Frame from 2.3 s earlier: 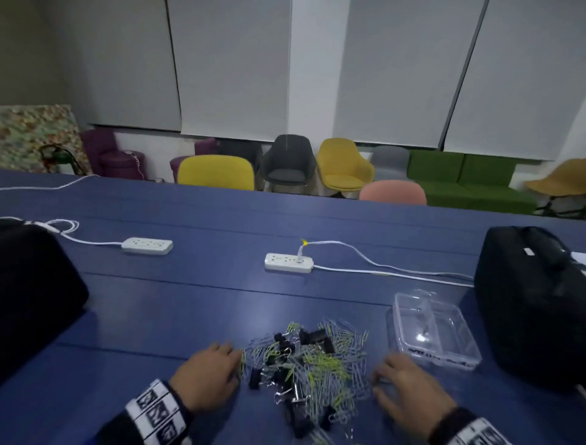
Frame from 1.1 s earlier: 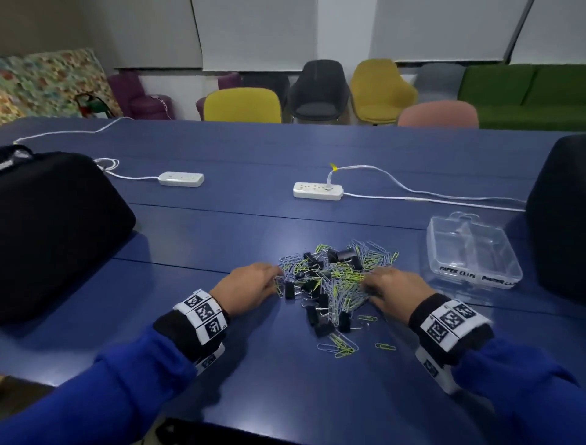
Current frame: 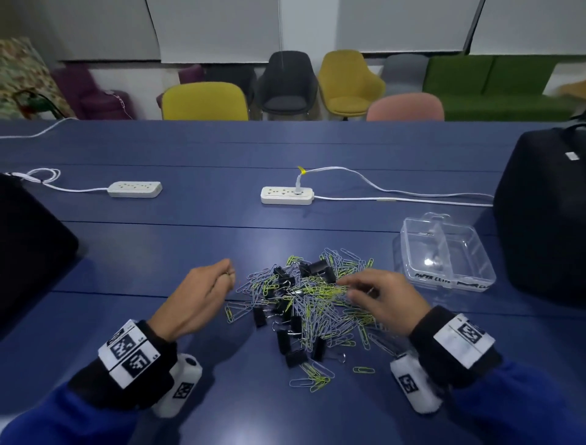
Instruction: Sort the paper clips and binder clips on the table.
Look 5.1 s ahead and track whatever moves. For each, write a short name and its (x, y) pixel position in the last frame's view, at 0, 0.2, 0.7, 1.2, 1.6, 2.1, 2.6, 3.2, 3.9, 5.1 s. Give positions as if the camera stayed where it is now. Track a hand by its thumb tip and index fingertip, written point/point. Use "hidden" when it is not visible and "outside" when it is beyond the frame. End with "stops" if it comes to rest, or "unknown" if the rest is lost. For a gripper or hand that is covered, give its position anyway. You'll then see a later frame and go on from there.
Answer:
bunch of paper clips: (346, 288) (349, 294) (363, 302) (348, 293) (334, 303) (359, 288) (331, 280) (329, 285) (333, 288) (357, 284)
bunch of paper clips: hidden hidden (248, 290) (253, 276) (251, 272) (256, 272) (253, 276) (256, 291) (242, 269) (252, 279)
left hand: (227, 277)/(225, 288) (232, 268)/(207, 294) (260, 298)/(252, 279) (258, 274)/(246, 283) (262, 238)/(249, 270) (275, 249)/(252, 269) (269, 254)/(248, 270) (266, 297)/(258, 292) (247, 270)/(250, 267) (260, 277)/(251, 278)
right hand: (348, 294)/(337, 285) (351, 292)/(337, 287) (348, 270)/(367, 293) (323, 301)/(344, 302) (327, 311)/(335, 313) (355, 279)/(358, 292) (318, 279)/(339, 295) (319, 293)/(322, 290) (336, 281)/(329, 292) (349, 268)/(336, 272)

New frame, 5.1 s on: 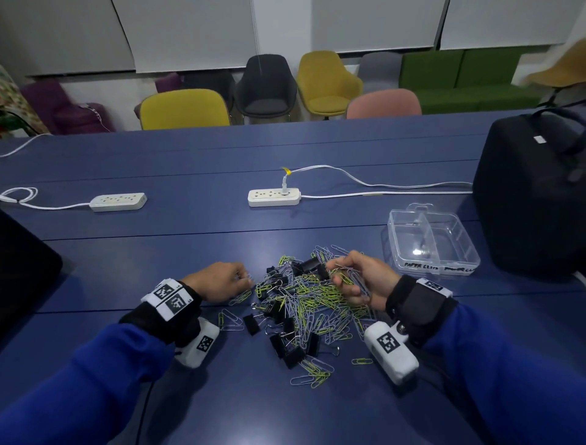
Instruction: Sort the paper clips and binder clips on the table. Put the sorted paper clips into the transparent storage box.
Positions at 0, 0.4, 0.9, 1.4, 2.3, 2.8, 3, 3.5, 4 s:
bunch of paper clips: (350, 278) (415, 232) (414, 231) (407, 244) stops
bunch of paper clips: (245, 283) (265, 250) (393, 226) (413, 237) (407, 249) hidden hidden hidden hidden
bunch of paper clips: hidden hidden hidden hidden (328, 289) (347, 278) (355, 279) (370, 281) (353, 287)
bunch of paper clips: hidden hidden hidden hidden (304, 292) (308, 292) (314, 293) (318, 280) (286, 274)
left hand: (253, 279)/(244, 282) (268, 253)/(260, 261) (396, 225)/(388, 234) (429, 209)/(413, 223) (302, 296)/(305, 281) (314, 304)/(313, 284) (324, 313)/(325, 285) (322, 286)/(319, 283) (295, 256)/(294, 272)
right hand: (341, 263)/(328, 268) (404, 221)/(398, 225) (418, 216)/(416, 219) (441, 231)/(431, 232) (326, 294)/(324, 286) (347, 279)/(350, 282) (357, 289)/(350, 282) (359, 264)/(366, 276) (344, 300)/(342, 287)

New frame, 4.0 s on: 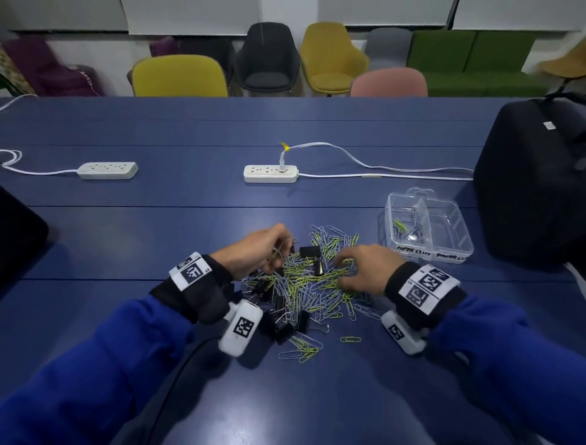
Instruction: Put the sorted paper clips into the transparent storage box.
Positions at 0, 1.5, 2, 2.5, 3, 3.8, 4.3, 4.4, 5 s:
bunch of paper clips: (346, 267) (345, 269) (346, 271) (345, 280) (343, 275) (300, 268) (315, 260) (316, 255) (364, 248)
bunch of paper clips: (279, 251) (286, 238) (289, 249) (290, 250) (264, 227) (210, 276) (206, 283) (207, 285) (218, 284)
left hand: (289, 233)/(288, 249) (287, 237)/(298, 233) (296, 239)/(285, 257) (300, 252)/(293, 252) (267, 211)/(272, 218) (208, 266)/(214, 281) (220, 305)/(223, 288) (220, 304)/(229, 285) (220, 300)/(214, 296)
right hand: (336, 280)/(335, 267) (340, 258)/(332, 260) (332, 245)/(345, 263) (338, 275)/(321, 266) (327, 262)/(320, 260) (297, 277)/(296, 280) (305, 253)/(313, 262) (310, 246)/(316, 259) (358, 236)/(357, 242)

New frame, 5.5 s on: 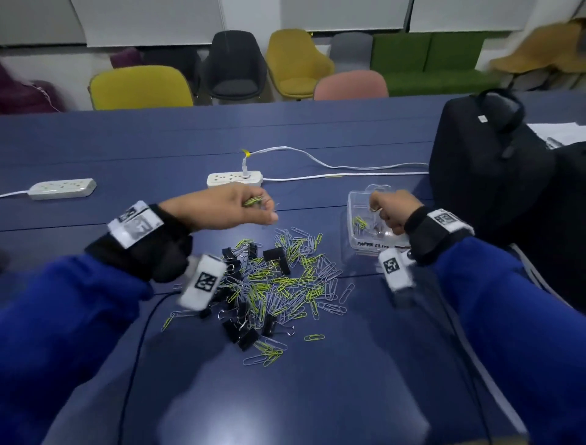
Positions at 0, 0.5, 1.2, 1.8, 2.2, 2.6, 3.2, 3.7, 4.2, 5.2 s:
bunch of paper clips: (377, 211) (383, 219) (364, 223) stops
bunch of paper clips: (255, 201) (369, 222) (363, 224) hidden hidden hidden hidden hidden hidden hidden
bunch of paper clips: hidden hidden hidden (288, 306) (290, 299) (291, 298) (297, 296) (301, 278) (309, 282) (326, 297)
bunch of paper clips: hidden hidden hidden (177, 311) (190, 312) (196, 298) (168, 285) (195, 280) (188, 279) (267, 344)
left hand: (278, 218)/(267, 217) (372, 221)/(359, 221) (315, 206)/(312, 217) (171, 306)/(177, 297) (184, 314)/(183, 309) (182, 315)/(193, 306) (158, 278)/(165, 285) (201, 279)/(190, 276) (190, 275)/(183, 281) (269, 361)/(275, 335)
right hand: (372, 205)/(376, 210) (399, 203)/(391, 205) (364, 200)/(355, 208) (286, 329)/(271, 301) (293, 305)/(279, 292) (297, 301)/(291, 302) (298, 302)/(296, 300) (304, 277)/(292, 267) (298, 251)/(306, 271) (322, 296)/(327, 312)

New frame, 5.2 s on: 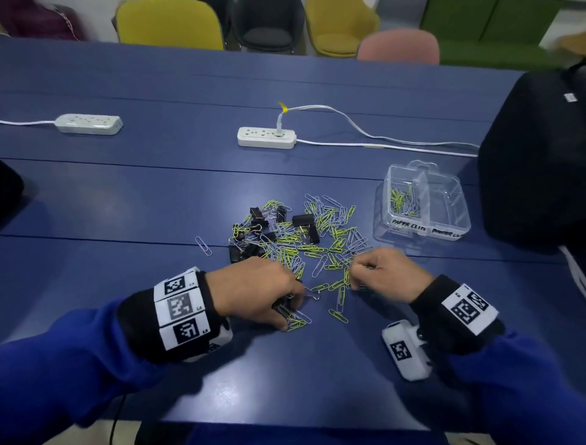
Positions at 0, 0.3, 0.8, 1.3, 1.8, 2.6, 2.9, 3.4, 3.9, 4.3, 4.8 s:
bunch of paper clips: (357, 273) (362, 269) (334, 272) (325, 270) (400, 193) (459, 174) (404, 197) stops
bunch of paper clips: (292, 310) (292, 305) (283, 269) (266, 252) (274, 231) (418, 180) (406, 195) (406, 195) hidden hidden hidden
left hand: (292, 327)/(299, 302) (292, 315)/(289, 306) (291, 277)/(286, 272) (278, 256)/(267, 253) (285, 237)/(273, 236) (423, 178)/(415, 186) (403, 171)/(405, 172) (251, 197)/(256, 192) (204, 255)/(212, 240) (213, 253)/(206, 250) (204, 262)/(198, 257)
right hand: (353, 270)/(357, 288) (347, 279)/(345, 281) (324, 276)/(326, 272) (322, 270)/(332, 264) (398, 181)/(402, 193) (460, 150)/(458, 165) (441, 143)/(433, 156) (426, 162)/(408, 166) (334, 220)/(328, 208) (265, 255)/(276, 245) (286, 247)/(289, 246)

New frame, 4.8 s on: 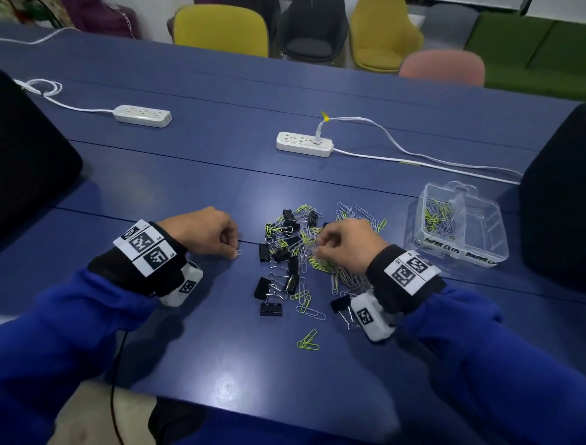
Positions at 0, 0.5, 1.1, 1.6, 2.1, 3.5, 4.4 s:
bunch of paper clips: (320, 248) (347, 231) (371, 245) (385, 248) (363, 256) (499, 189) (441, 219)
bunch of paper clips: (236, 250) (273, 219) (330, 240) (327, 251) (329, 233) (360, 229) (439, 218)
left hand: (236, 255)/(231, 250) (273, 219)/(281, 219) (322, 235)/(328, 247) (329, 258)/(326, 250) (331, 236)/(330, 231) (378, 225)/(372, 231) (476, 166)/(465, 186)
right hand: (317, 251)/(319, 251) (348, 237)/(348, 235) (361, 226)/(380, 237) (380, 212)/(392, 241) (349, 259)/(362, 261) (505, 178)/(502, 183) (490, 202)/(479, 190)

